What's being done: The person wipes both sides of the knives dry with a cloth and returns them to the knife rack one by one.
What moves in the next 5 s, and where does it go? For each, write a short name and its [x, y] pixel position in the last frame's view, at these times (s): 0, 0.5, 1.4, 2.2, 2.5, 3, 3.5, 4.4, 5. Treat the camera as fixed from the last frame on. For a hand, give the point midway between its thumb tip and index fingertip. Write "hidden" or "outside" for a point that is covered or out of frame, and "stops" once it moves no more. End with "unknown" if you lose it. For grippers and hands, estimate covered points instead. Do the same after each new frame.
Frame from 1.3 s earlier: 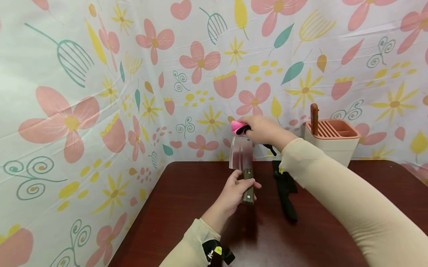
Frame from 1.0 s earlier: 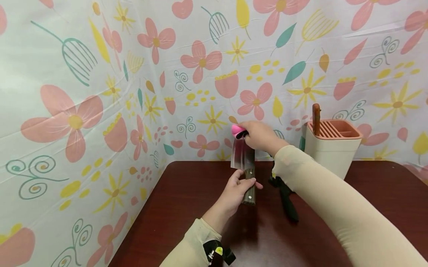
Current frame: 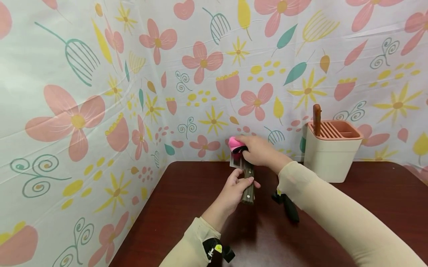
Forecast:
steel cleaver with wooden handle: [244, 165] [243, 169] [243, 153] [247, 164] [249, 164] [249, 166] [246, 166] [243, 151] [244, 152]
pink cloth with black trim: [237, 145] [235, 155] [240, 165] [250, 126] [246, 131] [244, 140] [240, 149] [239, 163] [241, 165]
right hand: [246, 144] [244, 154] [249, 164] [259, 125] [256, 130] [253, 139] [249, 148] [248, 162] [250, 164]

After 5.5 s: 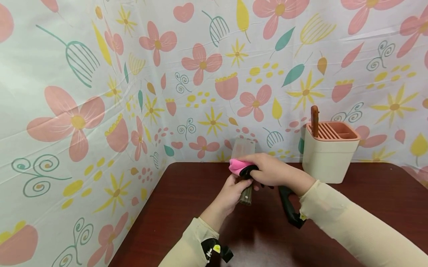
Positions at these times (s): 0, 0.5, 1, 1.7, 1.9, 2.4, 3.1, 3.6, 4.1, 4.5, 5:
steel cleaver with wooden handle: [243, 154] [244, 165] [247, 166] [248, 167] [247, 167] [244, 167] [245, 178] [246, 176] [244, 173] [236, 155] [238, 160]
pink cloth with black trim: [241, 167] [247, 148] [251, 129] [243, 140] [241, 142] [239, 149] [235, 158] [238, 162] [243, 162] [239, 171] [242, 181]
left hand: [261, 176] [258, 177] [262, 178] [261, 179] [261, 177] [259, 175] [251, 169] stops
right hand: [250, 166] [256, 145] [260, 129] [251, 139] [250, 142] [246, 149] [244, 158] [246, 161] [250, 161] [249, 170] [251, 181]

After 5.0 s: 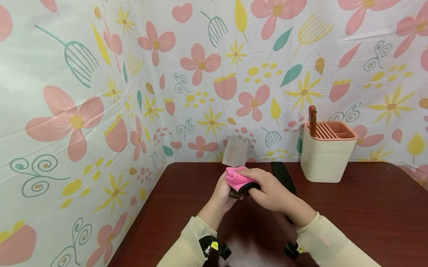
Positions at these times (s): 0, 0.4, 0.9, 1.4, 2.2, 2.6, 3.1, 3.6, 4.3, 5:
steel cleaver with wooden handle: [236, 159] [235, 162] [235, 163] [235, 164] [243, 161] [241, 163] [240, 164] [238, 164] [240, 166] [246, 163]
pink cloth with black trim: [240, 180] [241, 187] [241, 194] [244, 198] [251, 178] [249, 182] [248, 190] [247, 196] [251, 202] [254, 180]
left hand: [248, 168] [243, 172] [242, 173] [244, 174] [255, 172] [255, 173] [246, 172] [245, 172] [248, 173] [256, 175]
right hand: [250, 180] [249, 187] [250, 195] [251, 195] [261, 177] [261, 183] [258, 190] [257, 196] [260, 200] [264, 178]

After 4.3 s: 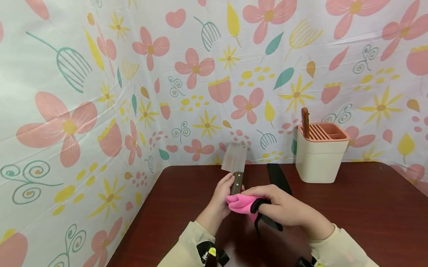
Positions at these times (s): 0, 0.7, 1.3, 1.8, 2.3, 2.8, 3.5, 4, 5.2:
pink cloth with black trim: [245, 204] [249, 182] [245, 188] [243, 193] [241, 201] [242, 202] [245, 203] [245, 204] [284, 206]
left hand: [243, 174] [251, 177] [251, 178] [242, 177] [241, 177] [242, 178] [247, 179] [241, 175] [224, 166]
right hand: [254, 202] [259, 180] [257, 187] [254, 194] [250, 202] [251, 200] [253, 201] [253, 201] [292, 202]

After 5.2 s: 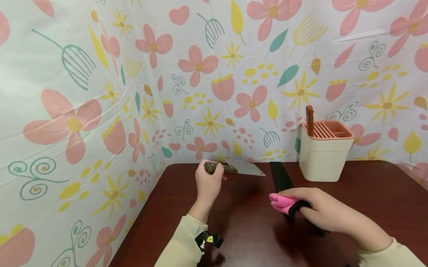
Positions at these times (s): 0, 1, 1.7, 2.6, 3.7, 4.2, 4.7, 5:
steel cleaver with wooden handle: [235, 168] [246, 165] [272, 144] [312, 102] [315, 107] [321, 118] [322, 127] [321, 129]
pink cloth with black trim: [288, 205] [348, 219] [351, 226] stops
left hand: [227, 164] [235, 153] [261, 120] [312, 67] [322, 74] [332, 94] [332, 110] [332, 113]
right hand: [296, 201] [337, 227] [343, 204] [352, 140] stops

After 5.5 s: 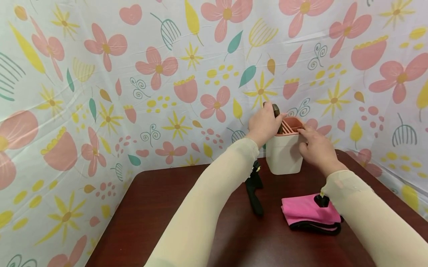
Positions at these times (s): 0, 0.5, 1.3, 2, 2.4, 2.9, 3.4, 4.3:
left hand: [287, 111] [287, 110] [285, 111] [288, 109] [285, 116] [253, 143] [243, 179] [255, 192]
right hand: [308, 136] [307, 136] [307, 137] [306, 137] [304, 138] [303, 147] [301, 200] [309, 217]

